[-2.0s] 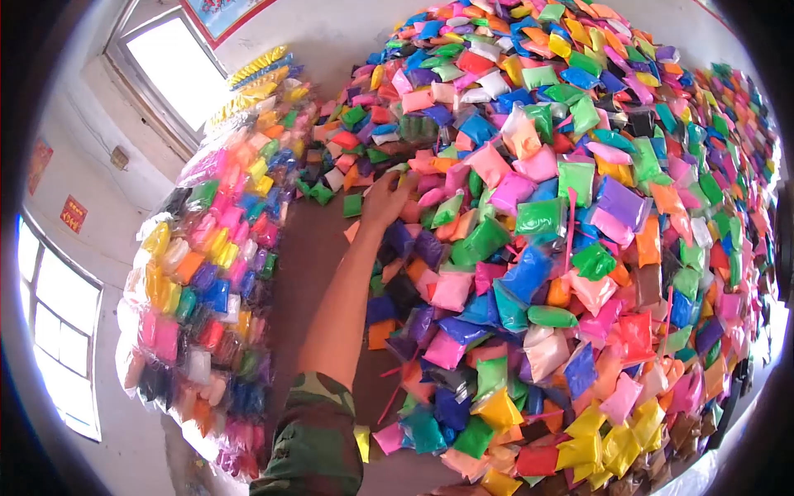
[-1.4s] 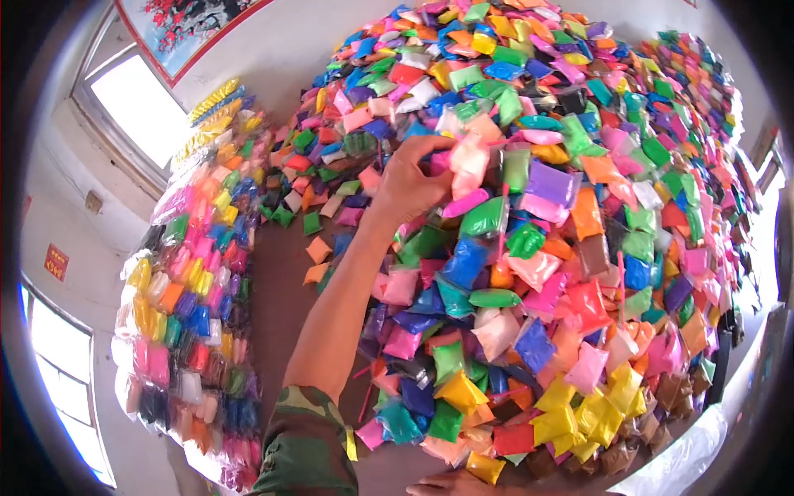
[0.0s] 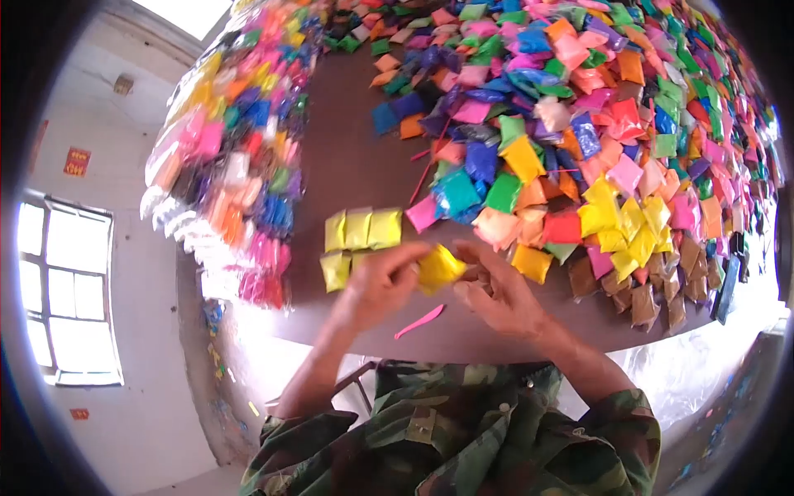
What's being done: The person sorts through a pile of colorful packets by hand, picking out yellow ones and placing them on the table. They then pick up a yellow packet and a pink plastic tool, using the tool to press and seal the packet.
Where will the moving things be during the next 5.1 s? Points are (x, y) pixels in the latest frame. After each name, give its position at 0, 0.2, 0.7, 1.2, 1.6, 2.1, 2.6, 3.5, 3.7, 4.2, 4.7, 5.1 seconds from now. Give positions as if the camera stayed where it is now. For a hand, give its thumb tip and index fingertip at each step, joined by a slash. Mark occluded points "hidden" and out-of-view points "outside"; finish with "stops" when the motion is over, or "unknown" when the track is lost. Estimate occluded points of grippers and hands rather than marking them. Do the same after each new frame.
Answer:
bright yellow packet: (439, 268) (447, 317) (441, 337) (465, 330) (479, 344) (496, 337) (599, 283) (635, 224) stops
left hand: (410, 269)/(424, 255) (424, 319)/(431, 299) (417, 342)/(422, 327) (452, 354)/(449, 340) (461, 359)/(461, 356) (443, 337)/(456, 349) (422, 328)/(427, 335) (438, 318)/(433, 315) (448, 301)/(438, 284) (454, 240)/(442, 192) (481, 212)/(461, 147) (528, 137)/(506, 101)
right hand: (456, 291)/(452, 266) (445, 321)/(443, 302) (447, 345)/(446, 334) (470, 352)/(470, 339) (482, 365)/(484, 357) (503, 353)/(502, 346) (605, 308)/(609, 304) (644, 338)/(649, 328) (659, 344)/(667, 335) (676, 338)/(685, 331) (691, 322)/(700, 312) (685, 320)/(694, 312)

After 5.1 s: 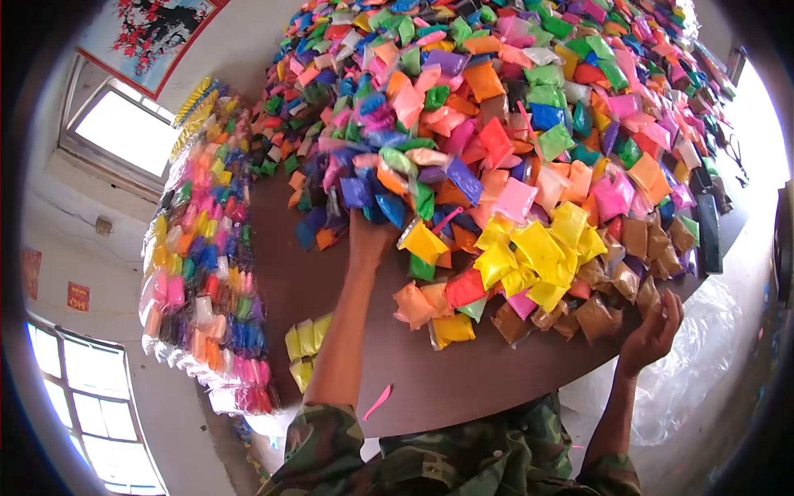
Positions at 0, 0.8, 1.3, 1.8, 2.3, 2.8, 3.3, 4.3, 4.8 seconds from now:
bright pink packet: hidden (446, 10) (439, 57) stops
left hand: (408, 213)/(381, 187) (415, 27)/(402, 16) (357, 56)/(342, 51) (308, 199)/(294, 205) (341, 121)/(349, 125) (347, 16)/(337, 12) (350, 36)/(329, 15) (292, 190)/(286, 198) (298, 216)/(287, 222)

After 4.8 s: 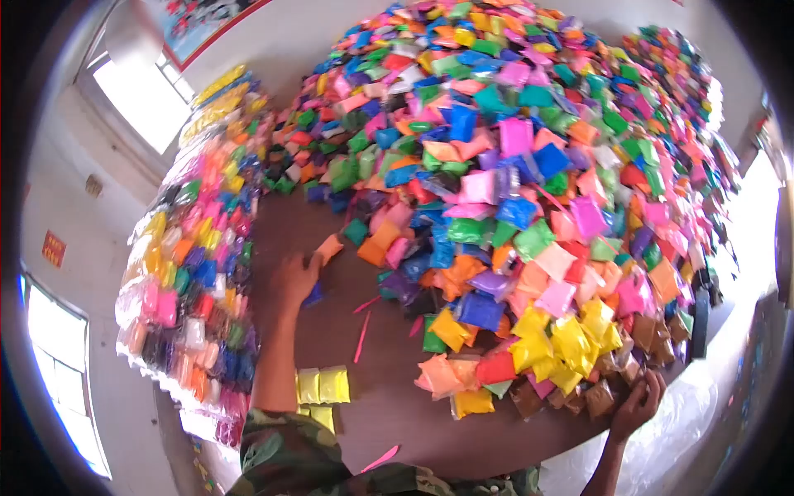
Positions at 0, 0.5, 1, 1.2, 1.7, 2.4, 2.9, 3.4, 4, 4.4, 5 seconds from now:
golden yellow packet: hidden (618, 161) (618, 161) (618, 161) (628, 147) (536, 301) (453, 346) (497, 302) (611, 259) stops
left hand: (320, 256)/(303, 256) (431, 206)/(414, 189) (636, 239)/(637, 227) (636, 197)/(638, 180) (633, 147)/(628, 141) (555, 294)/(544, 284) (467, 343)/(455, 337) (510, 297)/(509, 283) (651, 219)/(657, 201) (664, 231)/(671, 210) (607, 121)/(612, 99)
right hand: (645, 383)/(648, 374) (648, 386)/(652, 378) (650, 388)/(653, 383) (649, 387)/(652, 381) (646, 390)/(647, 382) (649, 385)/(651, 377) (648, 384)/(652, 374) (669, 377)/(674, 366) (668, 370)/(673, 361) stops

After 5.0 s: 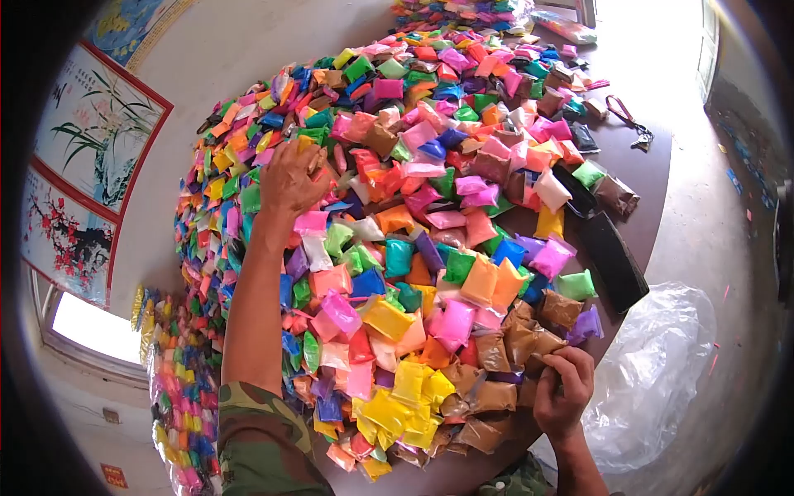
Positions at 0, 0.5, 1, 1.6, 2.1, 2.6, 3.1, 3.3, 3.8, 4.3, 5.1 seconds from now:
golden yellow packet: hidden hidden (343, 160) (343, 160) (343, 160) (307, 228) (278, 326) (274, 398) outside outside (401, 408)
purple packet: (429, 252) (429, 252) (429, 252) (422, 248) (365, 211) hidden hidden hidden hidden hidden hidden
left hand: (324, 174)/(317, 146) (270, 182)/(256, 165) (288, 211)/(280, 190) (405, 226)/(417, 217) (354, 212)/(337, 203) (289, 216)/(301, 214) (258, 324)/(263, 314) (251, 407)/(254, 394) outside outside outside
right hand: (552, 371)/(550, 360) (552, 371)/(550, 361) (552, 370)/(550, 362) (554, 368)/(551, 362) (552, 370)/(551, 362) (553, 370)/(550, 363) (552, 371)/(547, 364) (560, 366)/(555, 356) outside outside (409, 434)/(410, 426)

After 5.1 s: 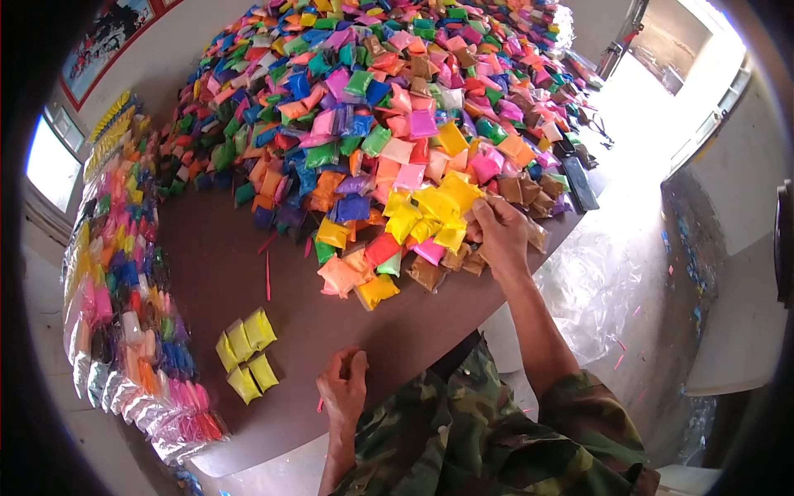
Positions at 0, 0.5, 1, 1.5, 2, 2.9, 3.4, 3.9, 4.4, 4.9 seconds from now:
golden yellow packet: (460, 191) (453, 185) (450, 184) (360, 220) (368, 235) stops
golden yellow packet: (547, 145) (547, 145) (547, 145) (547, 145) (547, 145) (547, 145) (536, 138) (508, 128) (424, 183) (362, 222)
left hand: (358, 355)/(356, 352) (362, 354)/(358, 351) (361, 351)/(358, 349) (359, 351)/(355, 348) (361, 353)/(357, 351) (376, 335)/(369, 336) (376, 332)/(368, 334) (371, 338)/(365, 339) stops
right hand: (477, 201)/(469, 205) (477, 221)/(477, 210) (470, 193)/(469, 185) (374, 210)/(377, 201) (444, 268)/(445, 261) (561, 150)/(563, 154) (535, 142)/(545, 137) (514, 123)/(510, 121) (437, 188)/(440, 186) (362, 196)/(361, 180)

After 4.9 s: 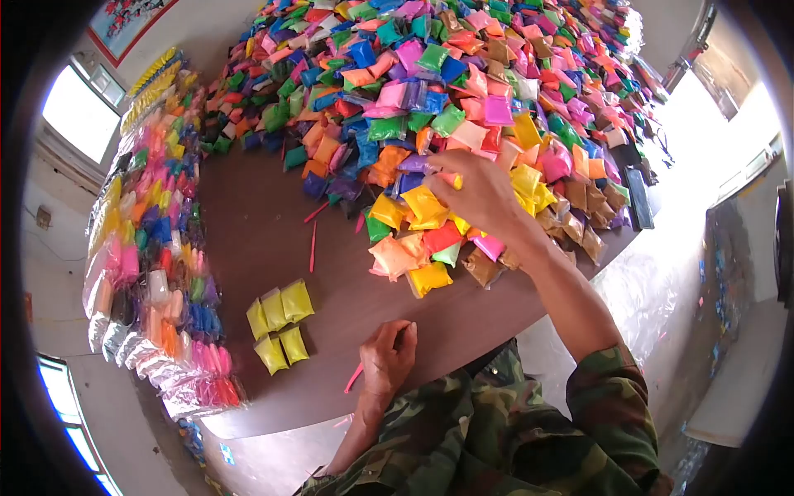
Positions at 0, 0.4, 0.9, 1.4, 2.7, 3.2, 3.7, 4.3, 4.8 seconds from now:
light pink packet: hidden hidden hidden hidden hidden (628, 113) (591, 102) (555, 143) (555, 143)
left hand: (412, 326)/(406, 325) (413, 327)/(409, 327) (410, 328)/(404, 329) (419, 323)/(408, 327) (422, 314)/(404, 323) stops
right hand: (433, 180)/(432, 162) (564, 220)/(566, 213) (627, 229)/(634, 221) (617, 216)/(626, 203) (642, 200)/(644, 194) (627, 121)/(634, 132) (606, 108)/(603, 105) (596, 109)/(592, 103) (587, 119)/(582, 116)

